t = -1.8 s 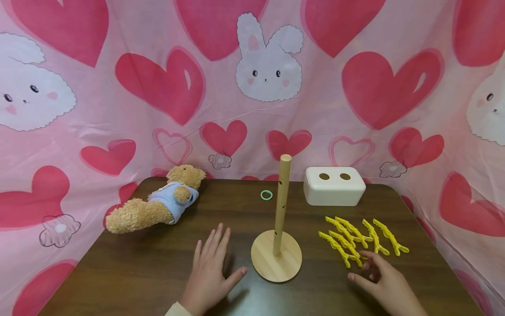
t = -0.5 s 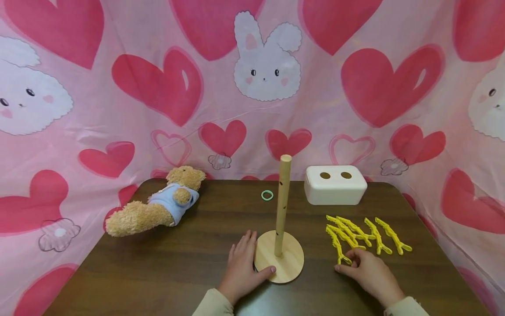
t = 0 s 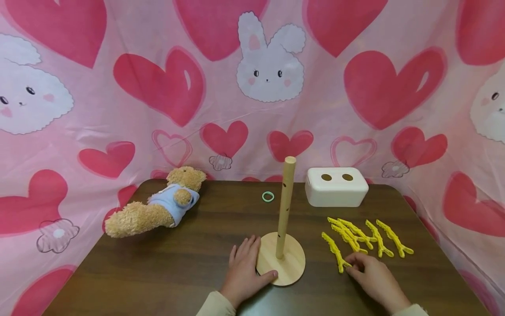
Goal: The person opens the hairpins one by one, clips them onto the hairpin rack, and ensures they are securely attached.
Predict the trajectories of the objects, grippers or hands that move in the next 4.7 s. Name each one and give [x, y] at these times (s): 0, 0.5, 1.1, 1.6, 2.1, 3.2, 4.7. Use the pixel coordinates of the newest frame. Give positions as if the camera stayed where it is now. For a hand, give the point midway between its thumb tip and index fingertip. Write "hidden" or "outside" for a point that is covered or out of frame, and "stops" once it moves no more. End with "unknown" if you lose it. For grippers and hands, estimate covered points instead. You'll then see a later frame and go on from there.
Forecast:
yellow hair clip: [335, 251] [328, 255] [320, 256] [305, 258] [303, 257] [289, 257] [289, 259]
right hand: [347, 269] [342, 269] [335, 274] [321, 274] [316, 267] [302, 265] [360, 252]

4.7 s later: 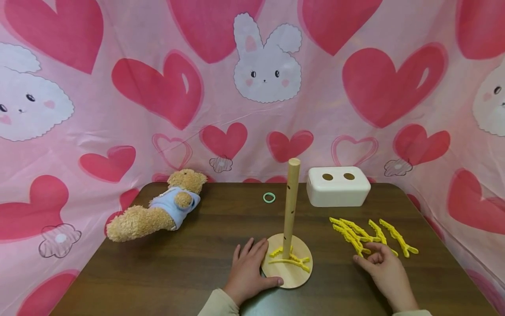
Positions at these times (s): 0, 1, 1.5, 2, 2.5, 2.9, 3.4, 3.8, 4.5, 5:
yellow hair clip: [350, 239] [341, 242] [328, 245] [314, 249] [308, 254] [304, 254] [300, 252] [292, 252] stops
right hand: [363, 253] [357, 252] [344, 256] [331, 263] [324, 266] [319, 265] [317, 260] [310, 259] [310, 259] [329, 252]

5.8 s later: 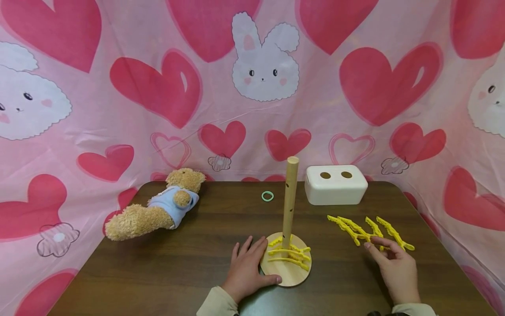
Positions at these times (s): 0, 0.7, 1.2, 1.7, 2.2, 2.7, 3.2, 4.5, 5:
yellow hair clip: [395, 233] [395, 233] [395, 234] [399, 234] [383, 224] [358, 226] [335, 233] [306, 246] [300, 244]
right hand: [371, 243] [405, 243] [411, 248] [414, 244] [400, 238] [375, 240] [353, 247] [323, 257] [320, 252]

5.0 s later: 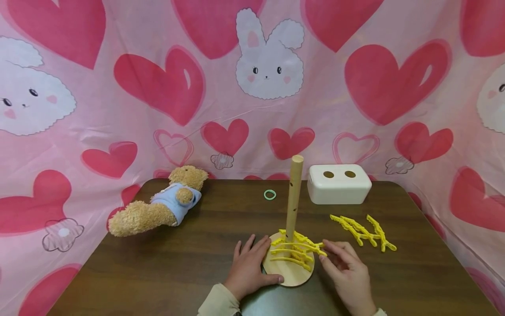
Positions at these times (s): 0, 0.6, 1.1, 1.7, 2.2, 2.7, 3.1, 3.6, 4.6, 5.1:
yellow hair clip: [381, 233] [381, 233] [381, 233] [381, 233] [381, 233] [381, 233] [388, 232] [384, 218] [332, 228] [316, 233]
right hand: [322, 251] [312, 248] [321, 246] [360, 243] [389, 244] [390, 245] [399, 245] [399, 233] [348, 242] [330, 245]

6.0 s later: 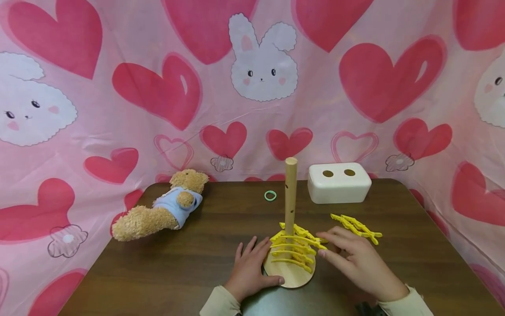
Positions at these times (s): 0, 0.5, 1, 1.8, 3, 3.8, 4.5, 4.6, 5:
yellow hair clip: [305, 235] [293, 234] stops
yellow hair clip: [361, 226] [361, 226] [361, 226] [359, 225] [366, 225] [341, 208] [321, 220] [320, 222] [317, 226]
right hand: [318, 248] [307, 244] [313, 245] [365, 236] [381, 232] [358, 216] [340, 230] [338, 231] [330, 235]

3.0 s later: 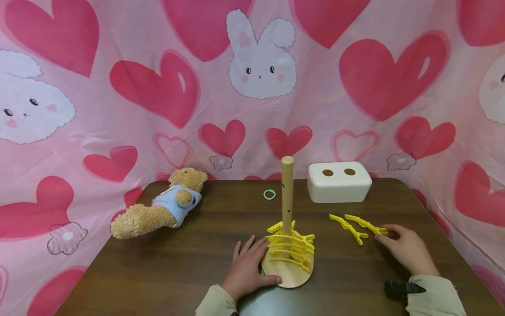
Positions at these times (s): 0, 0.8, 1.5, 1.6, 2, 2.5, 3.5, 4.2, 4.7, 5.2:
yellow hair clip: [366, 225] [340, 207] [319, 220] [318, 222] [314, 226] [316, 225] [294, 227] stops
right hand: [381, 232] [357, 216] [338, 230] [336, 232] [328, 236] [333, 234] [308, 236] [322, 236] [352, 226] [361, 232]

